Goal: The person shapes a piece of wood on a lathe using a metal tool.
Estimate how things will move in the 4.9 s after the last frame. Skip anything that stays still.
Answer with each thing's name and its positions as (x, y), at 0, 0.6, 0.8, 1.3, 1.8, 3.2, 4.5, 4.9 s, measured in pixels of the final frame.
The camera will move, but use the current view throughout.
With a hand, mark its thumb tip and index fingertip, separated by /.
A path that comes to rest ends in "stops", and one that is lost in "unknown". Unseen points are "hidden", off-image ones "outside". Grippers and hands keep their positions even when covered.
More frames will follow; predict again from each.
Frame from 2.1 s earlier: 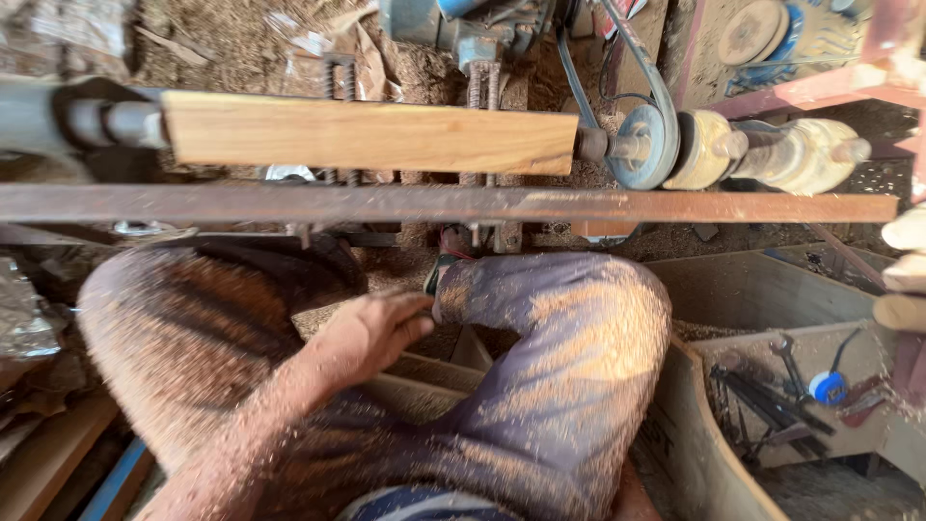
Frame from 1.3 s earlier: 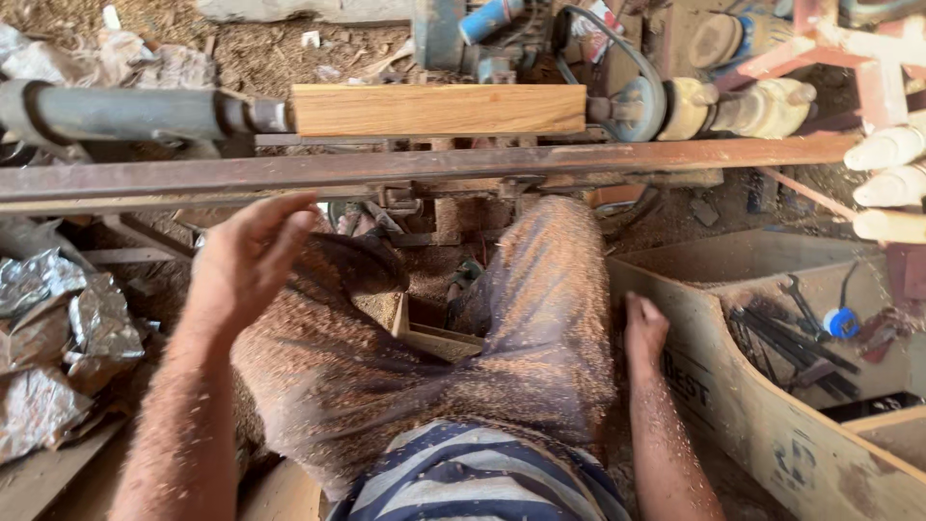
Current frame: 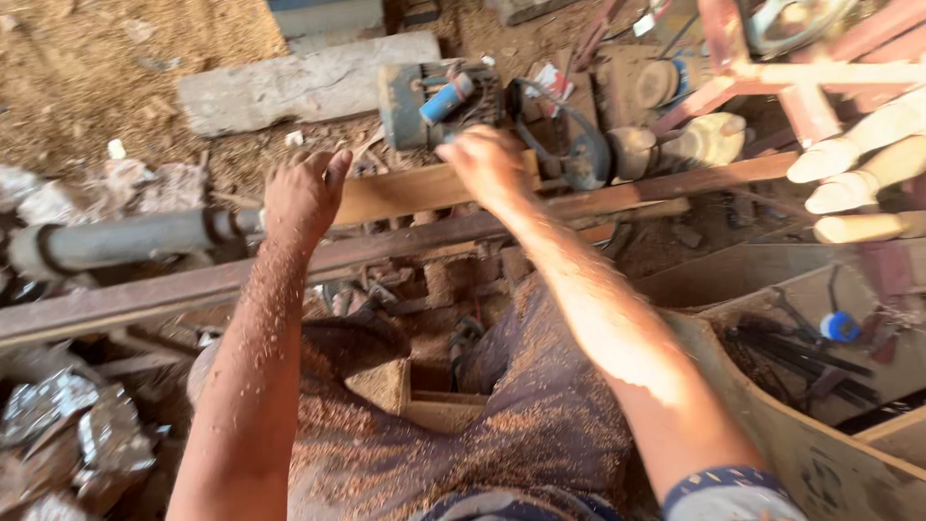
light wooden block: (402, 194) (376, 194) (375, 193) (372, 198) (372, 197) (382, 207) (565, 208) (565, 208)
left hand: (347, 152)/(332, 154) (328, 131)/(305, 175) (334, 133)/(313, 173) (336, 136)/(313, 176) (338, 137)/(318, 178) (351, 149)/(324, 199) (447, 326)/(441, 319) (437, 338)/(432, 327)
right hand: (441, 148)/(451, 149) (391, 141)/(424, 165) (389, 139)/(422, 163) (386, 145)/(422, 169) (387, 150)/(423, 173) (387, 161)/(427, 184) (691, 319)/(715, 328) (716, 310)/(746, 320)

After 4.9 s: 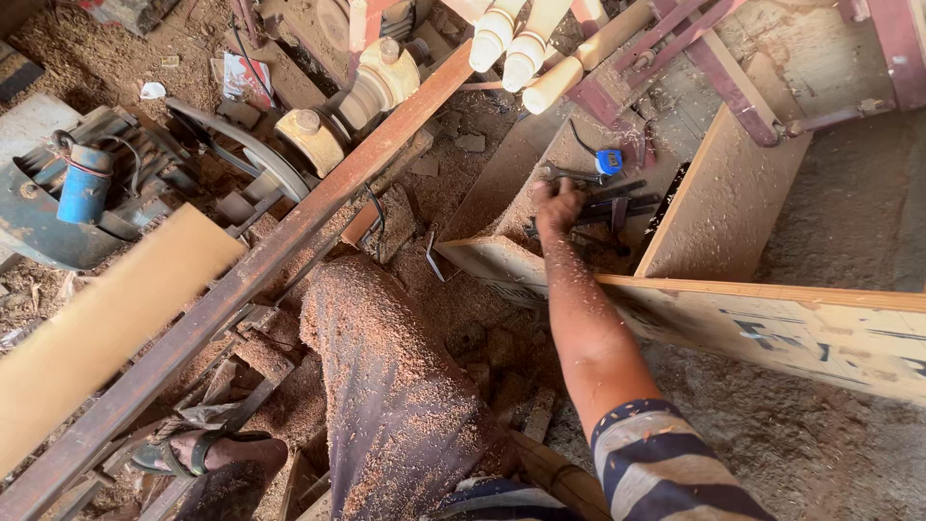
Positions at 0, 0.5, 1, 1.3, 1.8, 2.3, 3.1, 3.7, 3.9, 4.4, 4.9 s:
long metal turning chisel: hidden hidden hidden hidden hidden (374, 339) (262, 429) (292, 402) (291, 403) (287, 408) (274, 410)
left hand: (253, 423)/(252, 408) (244, 460)/(238, 437) (199, 513)/(182, 484) outside/(189, 480) (379, 433)/(378, 385) (422, 387)/(423, 350) (228, 445)/(267, 425) (239, 392)/(260, 400) (235, 387)/(253, 392) (188, 363)/(208, 350) (176, 355)/(197, 339)
right hand: (539, 187)/(567, 179) (565, 198)/(583, 207) (591, 190)/(602, 194) (654, 235)/(657, 243) (724, 230)/(711, 239) (517, 346)/(469, 351) (344, 441)/(328, 420) (330, 420)/(307, 381) (326, 424)/(302, 384) (311, 443)/(292, 397) (286, 447)/(265, 406)

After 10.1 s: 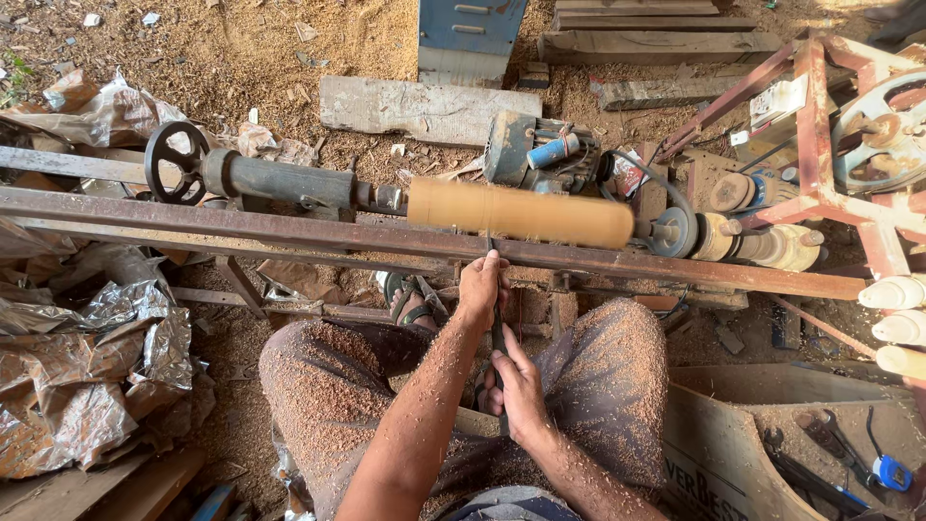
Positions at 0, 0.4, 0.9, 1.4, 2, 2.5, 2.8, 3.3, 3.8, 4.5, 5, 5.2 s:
long metal turning chisel: (498, 336) (496, 336) (496, 338) (509, 349) (525, 369) (519, 346) (525, 348) (503, 343) (505, 341) (498, 340) stops
left hand: (493, 252)/(505, 266) (493, 254)/(506, 265) (492, 255)/(504, 267) (496, 284)/(509, 300) (550, 432)/(571, 358) outside/(696, 465) (571, 503)/(636, 428) (517, 263)/(519, 268) (503, 274)/(511, 283) (494, 263)/(503, 268) (489, 259)/(499, 265) (486, 257)/(497, 266)
right hand: (497, 358)/(507, 327) (496, 359)/(504, 329) (495, 358)/(504, 329) (517, 387)/(521, 354) (522, 403)/(530, 372) (513, 393)/(513, 359) (530, 382)/(528, 349) (505, 364)/(513, 329) (507, 365)/(510, 331) (499, 360)/(506, 331) (502, 357)/(508, 328) (504, 354)/(509, 324)

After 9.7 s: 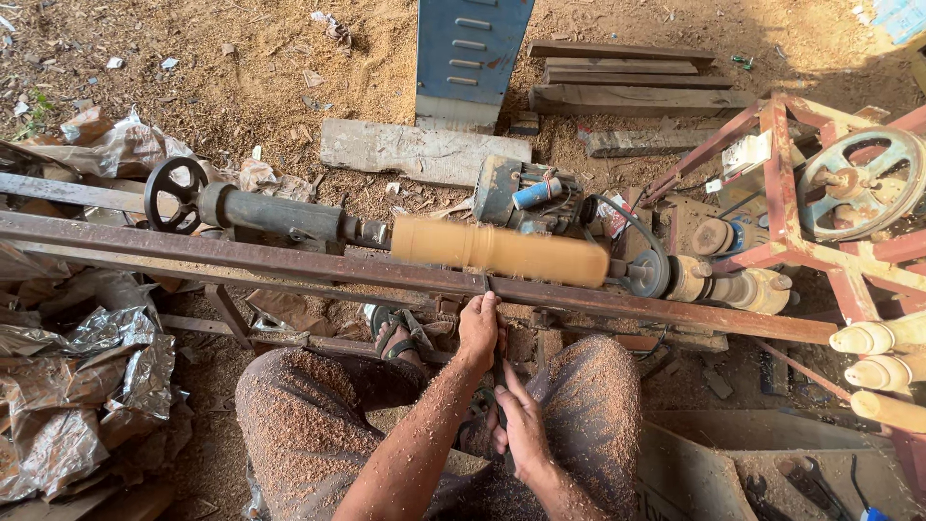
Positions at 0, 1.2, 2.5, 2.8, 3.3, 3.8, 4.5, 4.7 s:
long metal turning chisel: (498, 370) (565, 383) (595, 390) (586, 388) (569, 388) (544, 382) (511, 376) (507, 375)
left hand: (488, 294)/(499, 301) (561, 306)/(569, 317) (586, 311)/(591, 321) (578, 310)/(583, 321) (565, 308)/(572, 318) (537, 303)/(544, 311) (505, 298)/(513, 305) (498, 298)/(507, 305)
right hand: (501, 393)/(507, 362) (572, 401)/(573, 372) (605, 405)/(603, 375) (597, 405)/(595, 376) (577, 404)/(579, 374) (549, 399)/(551, 367) (516, 394)/(521, 366) (510, 394)/(516, 366)

